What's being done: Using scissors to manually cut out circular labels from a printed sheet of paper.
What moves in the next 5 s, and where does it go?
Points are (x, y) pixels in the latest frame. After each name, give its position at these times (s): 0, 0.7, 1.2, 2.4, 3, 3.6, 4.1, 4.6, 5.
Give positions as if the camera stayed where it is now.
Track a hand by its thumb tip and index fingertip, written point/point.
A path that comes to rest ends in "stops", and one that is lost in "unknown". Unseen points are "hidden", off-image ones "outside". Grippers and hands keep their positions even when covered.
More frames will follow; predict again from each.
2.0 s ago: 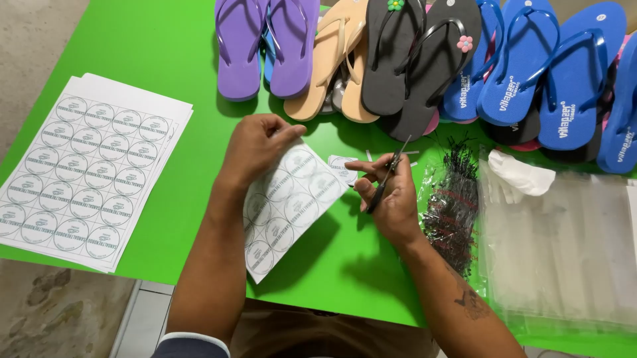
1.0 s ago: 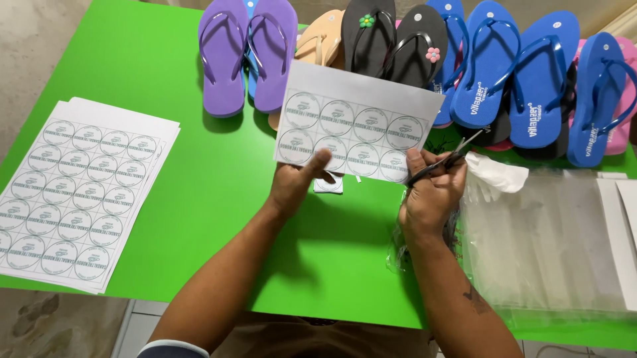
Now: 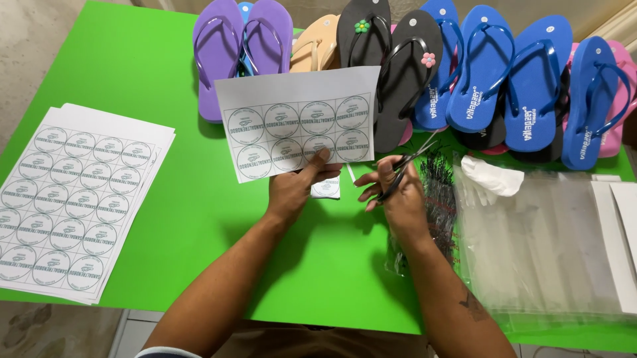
black-handled scissors: (404, 165) (347, 203) (346, 201) (347, 200) (347, 199) (346, 198) stops
printed sheet of round labels: (299, 122) (287, 115) (295, 127) (301, 134) (302, 133) (300, 132) (298, 131) (296, 130) (291, 131)
left hand: (325, 149)/(335, 163) (314, 154)/(326, 163) (326, 164)/(330, 172) (328, 172)/(332, 168) (329, 168)/(332, 164) (328, 167)/(330, 162) (327, 167)/(328, 160) (326, 166)/(326, 159) (328, 164)/(323, 156)
right hand: (388, 158)/(380, 164) (335, 212)/(347, 232) (335, 210)/(343, 229) (335, 202)/(344, 230) (335, 201)/(344, 229) (333, 200)/(342, 228) stops

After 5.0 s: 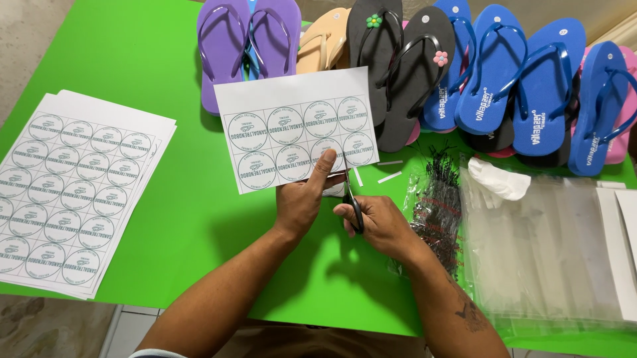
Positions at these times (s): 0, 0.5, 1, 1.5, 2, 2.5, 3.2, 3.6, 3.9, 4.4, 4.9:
printed sheet of round labels: (298, 127) (309, 130) (316, 135) (313, 133) (312, 132) (311, 133) (324, 139) stops
left hand: (335, 163)/(330, 154) (337, 168)/(332, 161) (346, 171)/(341, 163) (346, 169)/(339, 160) (344, 171)/(339, 163) (339, 172)/(335, 168) (346, 168)/(332, 150) stops
right hand: (336, 200)/(349, 231) (336, 201)/(347, 230) (343, 200)/(348, 227) (340, 197)/(347, 227) (339, 197)/(347, 227) (338, 196)/(347, 228) (349, 195)/(351, 223) stops

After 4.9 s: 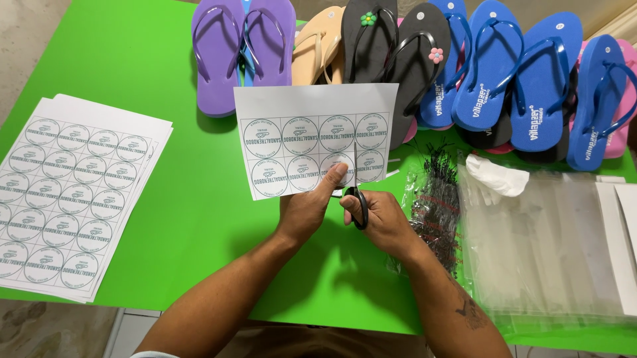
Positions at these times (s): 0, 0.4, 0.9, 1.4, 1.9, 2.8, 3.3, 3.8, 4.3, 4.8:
black-handled scissors: (355, 188) (362, 187) (365, 189) (364, 187) (363, 186) (373, 182) stops
printed sheet of round labels: (317, 138) (325, 142) (328, 146) stops
left hand: (341, 165)/(331, 147) (349, 175)/(337, 156) (355, 175)/(343, 158) (351, 175)/(342, 157) (354, 177)/(341, 159) (368, 179)/(353, 159) (370, 180)/(354, 159) (365, 179)/(350, 159) stops
right hand: (343, 193)/(346, 221) (348, 190)/(350, 220) (350, 190)/(354, 222) (350, 189)/(351, 219) (350, 189)/(351, 219) (359, 183)/(367, 218) (359, 181)/(368, 218) (358, 183)/(362, 215) (358, 182)/(359, 214) (357, 185)/(357, 212)

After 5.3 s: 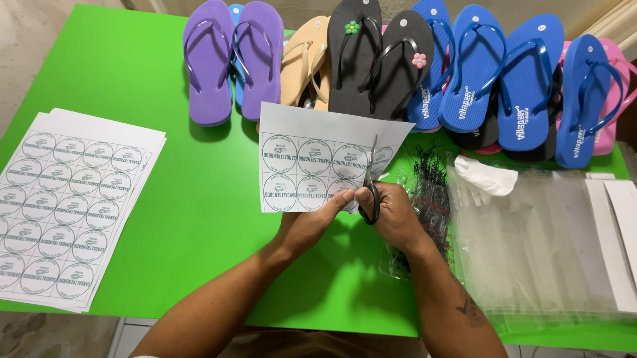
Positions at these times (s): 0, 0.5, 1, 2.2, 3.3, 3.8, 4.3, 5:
black-handled scissors: (369, 180) (369, 178) (369, 178) (383, 174) (381, 171) (380, 169) (401, 163) (434, 171)
printed sheet of round labels: (325, 159) (325, 159) (324, 159) (327, 165) (324, 163) (325, 163) (249, 152) (240, 176)
left hand: (366, 187)/(349, 166) (364, 191)/(351, 171) (364, 188)/(349, 165) (371, 198)/(351, 166) (366, 196)/(351, 166) (367, 197)/(350, 167) (261, 157)/(294, 160) (248, 163)/(292, 151)
right hand: (356, 185)/(369, 218) (353, 184)/(371, 216) (353, 183)/(369, 215) (367, 174)/(376, 205) (362, 175)/(380, 208) (362, 171)/(374, 204) (373, 161)/(370, 181) (399, 150)/(419, 150)

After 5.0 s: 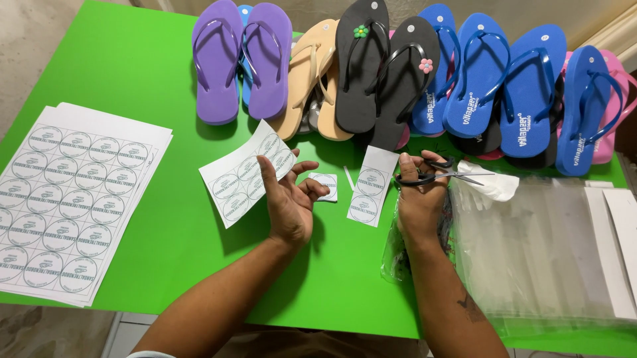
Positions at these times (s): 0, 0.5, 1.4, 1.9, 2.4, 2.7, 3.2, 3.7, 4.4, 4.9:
black-handled scissors: (438, 175) (425, 170) (421, 175) (414, 174) (413, 175) (415, 175) (420, 175) (350, 199) (345, 202) (344, 202)
printed sheet of round labels: (248, 174) (193, 188) stops
paper strip with two round labels: (372, 186) (372, 186) (333, 158) (335, 159) (333, 160) (334, 160) (337, 161) (295, 136) (327, 157) (326, 157)
left hand: (257, 161)/(299, 151) (337, 174)/(329, 160) (317, 158)/(313, 161) (338, 168)/(333, 169) (347, 174)/(344, 176) (339, 169)/(339, 171) (338, 166)/(338, 168) (300, 145)/(299, 147) (329, 166)/(325, 164) (328, 166)/(326, 164)
right hand: (405, 154)/(423, 154) (393, 155)/(410, 153) (384, 165)/(390, 155) (373, 171)/(395, 156) (371, 172)/(393, 157) (372, 172)/(393, 156) (378, 169)/(399, 154) (346, 199)/(339, 225) (337, 205)/(338, 230) (334, 205)/(338, 233)

